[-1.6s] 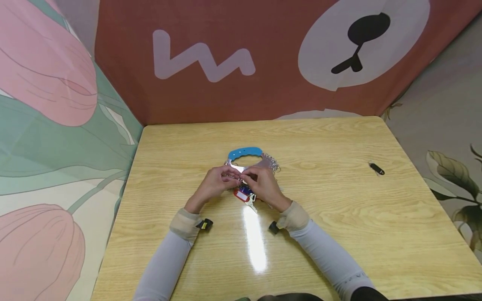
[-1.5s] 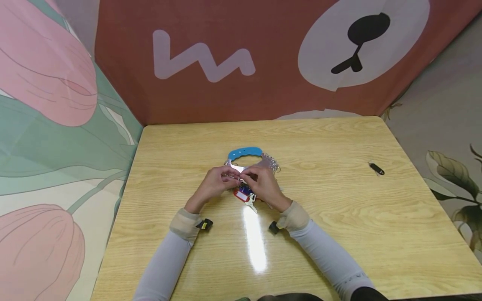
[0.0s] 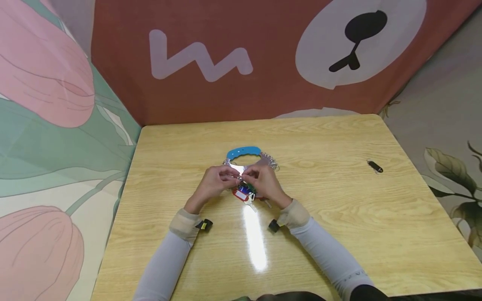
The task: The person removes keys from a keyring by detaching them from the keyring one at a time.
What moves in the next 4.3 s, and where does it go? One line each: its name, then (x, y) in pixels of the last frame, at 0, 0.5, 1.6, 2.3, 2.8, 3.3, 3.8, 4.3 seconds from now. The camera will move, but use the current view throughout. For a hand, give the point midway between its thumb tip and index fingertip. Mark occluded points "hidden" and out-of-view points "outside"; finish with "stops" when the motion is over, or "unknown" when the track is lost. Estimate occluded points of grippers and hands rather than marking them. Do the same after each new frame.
key with green tag: (252, 188) (269, 180) hidden (365, 170) stops
key with red tag: (242, 196) (242, 196) (242, 196) (242, 196) (242, 196) (241, 201) (262, 196) (266, 188)
left hand: (242, 179) (244, 182) (242, 181) (235, 175) (234, 172) (237, 174) (238, 177) (242, 181)
right hand: (244, 177) (263, 169) (365, 161) (326, 160) (245, 194) (246, 200) (263, 194) (265, 189)

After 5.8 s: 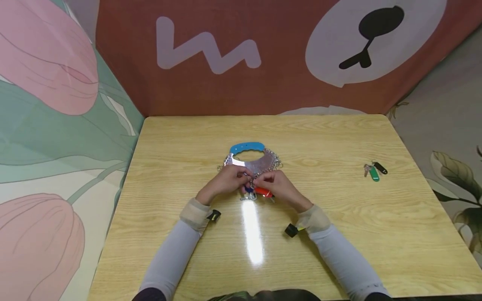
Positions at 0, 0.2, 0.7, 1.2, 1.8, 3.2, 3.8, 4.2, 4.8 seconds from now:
key with red tag: (263, 191) (264, 195) (262, 182) (259, 178) stops
left hand: (254, 180) (254, 182) (252, 179) (252, 177) (250, 173) (251, 174) (251, 169) stops

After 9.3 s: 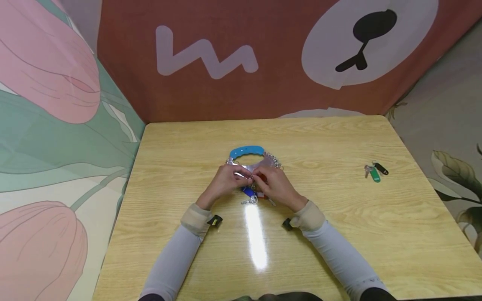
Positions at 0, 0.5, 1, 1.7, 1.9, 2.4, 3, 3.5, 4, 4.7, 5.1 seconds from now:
key with red tag: hidden hidden hidden hidden hidden hidden hidden (306, 170) (350, 170) (358, 172) (359, 171)
right hand: (254, 178) (255, 178) (253, 180) (254, 178) (254, 178) (255, 179) (263, 174) (303, 160) (350, 161) (363, 163) (326, 161)

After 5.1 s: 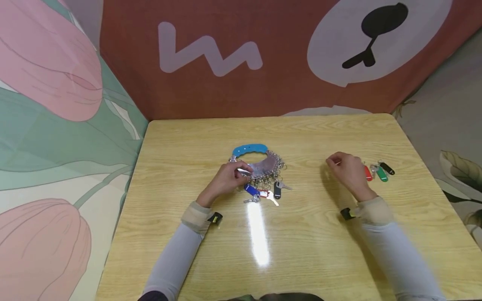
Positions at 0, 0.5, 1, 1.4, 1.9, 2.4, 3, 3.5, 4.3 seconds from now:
key with blue tag: (252, 191) (251, 190) (258, 194) (263, 189) (266, 188) stops
right hand: (330, 161) (260, 197) (268, 186) (268, 180) (263, 177) stops

